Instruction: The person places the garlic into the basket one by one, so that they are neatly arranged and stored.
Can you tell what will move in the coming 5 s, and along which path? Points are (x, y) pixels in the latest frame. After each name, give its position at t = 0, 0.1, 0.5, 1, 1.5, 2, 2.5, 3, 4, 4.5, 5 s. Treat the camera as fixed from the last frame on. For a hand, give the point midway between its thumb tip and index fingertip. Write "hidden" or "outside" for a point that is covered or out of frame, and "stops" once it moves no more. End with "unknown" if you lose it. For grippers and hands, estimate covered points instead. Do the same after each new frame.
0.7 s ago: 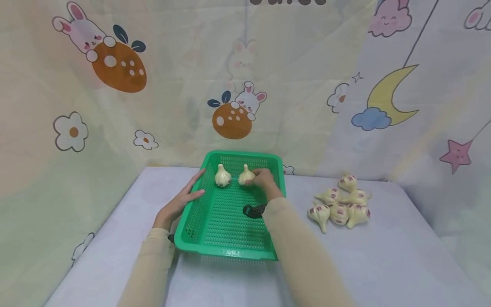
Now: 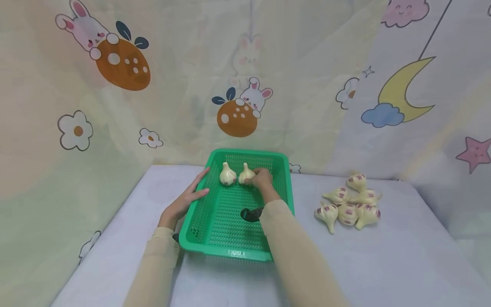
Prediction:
right hand: (251, 176) (251, 176) (251, 175) (250, 175) (250, 174) (250, 174) (254, 165) (267, 154) (361, 197) (372, 216) (374, 217)

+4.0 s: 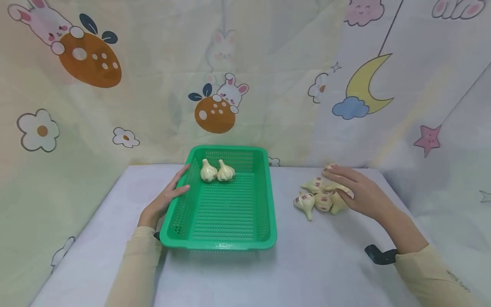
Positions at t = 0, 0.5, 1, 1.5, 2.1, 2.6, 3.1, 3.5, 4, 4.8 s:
white garlic bulb: (340, 203) (340, 203) (340, 203) (340, 203) (345, 206) (346, 207) (345, 210) (345, 214) (345, 218) (342, 226)
right hand: (333, 185) (344, 202) (346, 203) (348, 204) (351, 207) (351, 210) (350, 211) (351, 216) (351, 218) (349, 227)

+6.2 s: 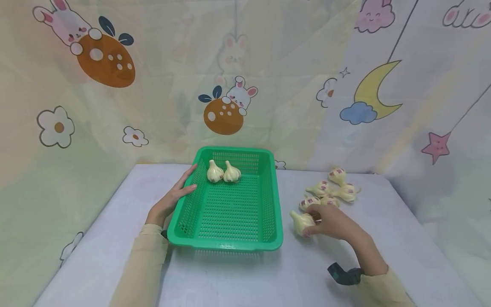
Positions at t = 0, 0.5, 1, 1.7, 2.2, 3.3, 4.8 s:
white garlic bulb: (303, 223) (297, 204) (288, 178) (261, 168) (248, 165) (249, 171) (248, 172)
right hand: (306, 225) (300, 206) (290, 179) (265, 168) (249, 166) (252, 173) (251, 174)

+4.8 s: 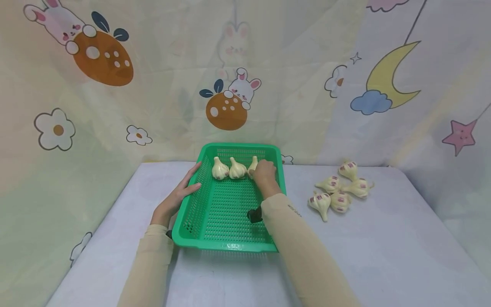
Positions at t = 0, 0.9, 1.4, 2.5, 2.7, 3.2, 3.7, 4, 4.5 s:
white garlic bulb: (253, 169) (260, 177) (258, 175) (253, 168) (253, 168) (253, 173) (258, 173) stops
right hand: (257, 171) (268, 161) (260, 178) (257, 170) (258, 170) (258, 170) (261, 164) (277, 158) (322, 175)

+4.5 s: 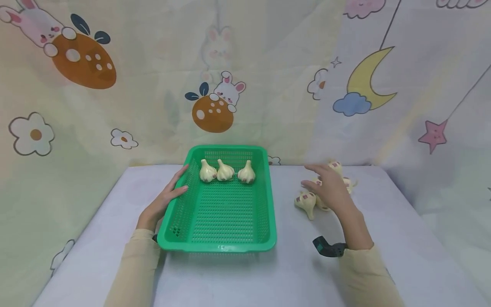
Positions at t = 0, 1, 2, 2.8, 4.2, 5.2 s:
white garlic bulb: (322, 204) (325, 201) (327, 201) (333, 202) (333, 201) (329, 194)
right hand: (307, 175) (325, 199) (331, 201) (337, 204) (337, 204) (333, 196)

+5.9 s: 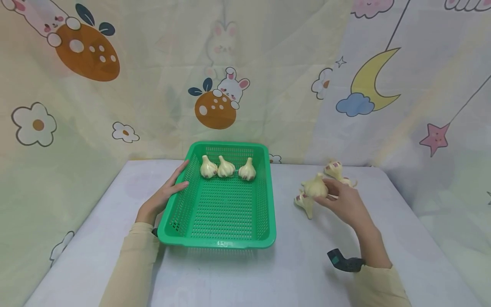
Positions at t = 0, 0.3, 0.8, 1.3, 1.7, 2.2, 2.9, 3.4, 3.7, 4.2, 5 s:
white garlic bulb: (316, 188) (308, 189) (297, 190) (291, 189) (284, 181) (261, 169) (230, 164) (220, 165) (216, 166) (213, 177) (209, 183)
right hand: (321, 189) (313, 189) (302, 191) (298, 191) (290, 183) (265, 170) (232, 164) (223, 165) (219, 168) (218, 184) (215, 189)

